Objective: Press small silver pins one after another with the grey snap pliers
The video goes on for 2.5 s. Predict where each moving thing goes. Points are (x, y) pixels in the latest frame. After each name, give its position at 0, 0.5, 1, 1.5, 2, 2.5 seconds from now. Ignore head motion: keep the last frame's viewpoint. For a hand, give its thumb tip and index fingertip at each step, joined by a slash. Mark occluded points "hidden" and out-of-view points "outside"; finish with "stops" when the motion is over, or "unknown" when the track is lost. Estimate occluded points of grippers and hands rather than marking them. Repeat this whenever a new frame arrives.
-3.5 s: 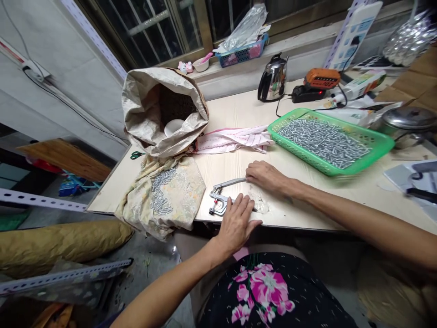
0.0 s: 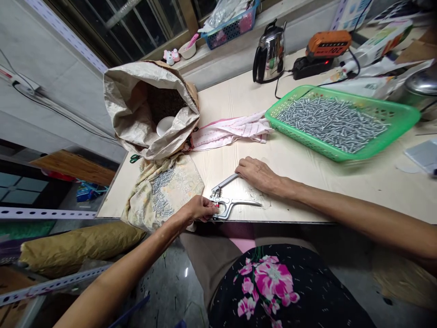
grey snap pliers: (226, 199) (226, 200) (226, 199) (239, 193) (238, 190) (223, 197)
left hand: (224, 212)/(214, 214) (223, 212)/(216, 214) (224, 211)/(215, 216) (245, 207)/(244, 183) (246, 198)/(243, 189) (265, 224)/(260, 204)
right hand: (241, 172)/(240, 176) (243, 208)/(231, 178) (243, 205)/(242, 187) (253, 207)/(249, 190) (249, 195)/(249, 187) (234, 175)/(234, 174)

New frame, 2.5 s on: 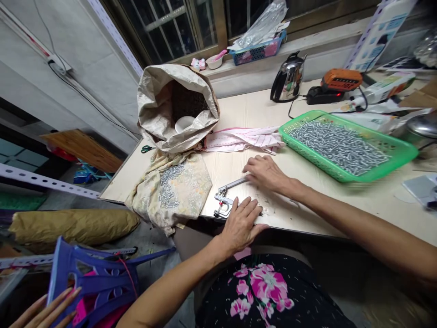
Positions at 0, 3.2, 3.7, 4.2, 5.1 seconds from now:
grey snap pliers: (227, 198) hidden hidden (214, 199) (232, 199)

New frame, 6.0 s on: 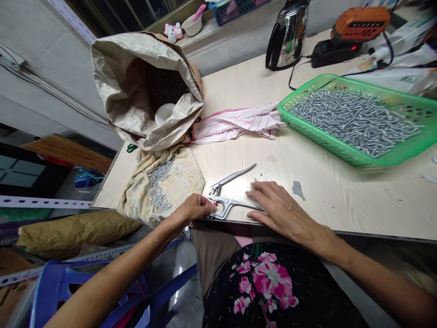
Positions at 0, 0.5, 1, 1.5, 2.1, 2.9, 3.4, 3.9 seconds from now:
grey snap pliers: (227, 200) (227, 198) (226, 199) (241, 192) (229, 191) (230, 197) (231, 201) (231, 201)
left hand: (222, 209)/(212, 215) (220, 210)/(211, 215) (213, 203)/(210, 210) (245, 205)/(248, 184) (248, 207)/(251, 195) (202, 221)/(201, 215) (174, 210)/(178, 211) (192, 198)/(194, 198)
right hand: (251, 211)/(247, 195) (249, 206)/(239, 178) (248, 205)/(239, 185) (252, 208)/(254, 191) (253, 196)/(254, 187) unknown

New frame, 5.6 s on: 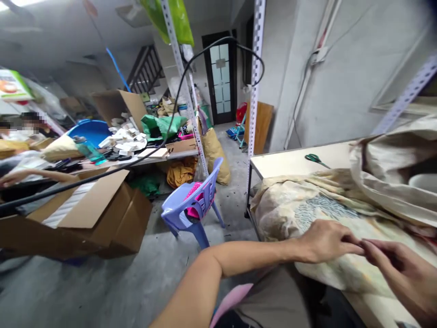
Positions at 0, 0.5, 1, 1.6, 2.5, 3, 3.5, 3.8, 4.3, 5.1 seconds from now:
left hand: (366, 255)/(364, 254) (329, 236)/(326, 235) (375, 293)/(375, 290) outside outside outside outside outside outside outside

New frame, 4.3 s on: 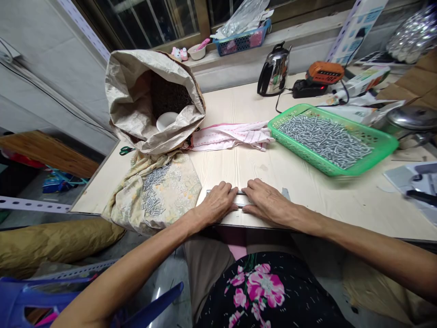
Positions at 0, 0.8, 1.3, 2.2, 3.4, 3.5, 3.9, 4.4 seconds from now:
grey snap pliers: (234, 199) (217, 198) (222, 188) (220, 200) (222, 202) (222, 201) (221, 200) (231, 196)
left hand: (239, 206)/(237, 194) (256, 224)/(252, 207) (207, 218)/(210, 215) (183, 179)/(183, 181) (211, 210)/(206, 216) (211, 210)/(206, 217) (210, 208)/(204, 216) (233, 207)/(235, 189)
right hand: (245, 204)/(246, 199) (244, 176)/(247, 178) (206, 212)/(208, 213) (239, 211)/(244, 208) (237, 213)/(236, 197) (238, 215)/(233, 184) (238, 209)/(233, 188) (243, 210)/(243, 193)

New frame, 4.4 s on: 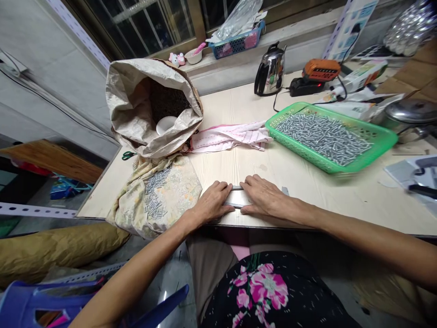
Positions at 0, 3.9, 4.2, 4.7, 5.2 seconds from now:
grey snap pliers: (231, 197) (217, 212) (219, 204) stops
small silver pin: hidden hidden (197, 208) (209, 212) (210, 214)
left hand: (234, 208)/(235, 190) (191, 210)/(195, 208) (199, 210)/(200, 212) (209, 213)/(208, 217) (214, 214)/(208, 220)
right hand: (243, 210)/(242, 194) (228, 221)/(227, 221) (230, 207)/(232, 210) stops

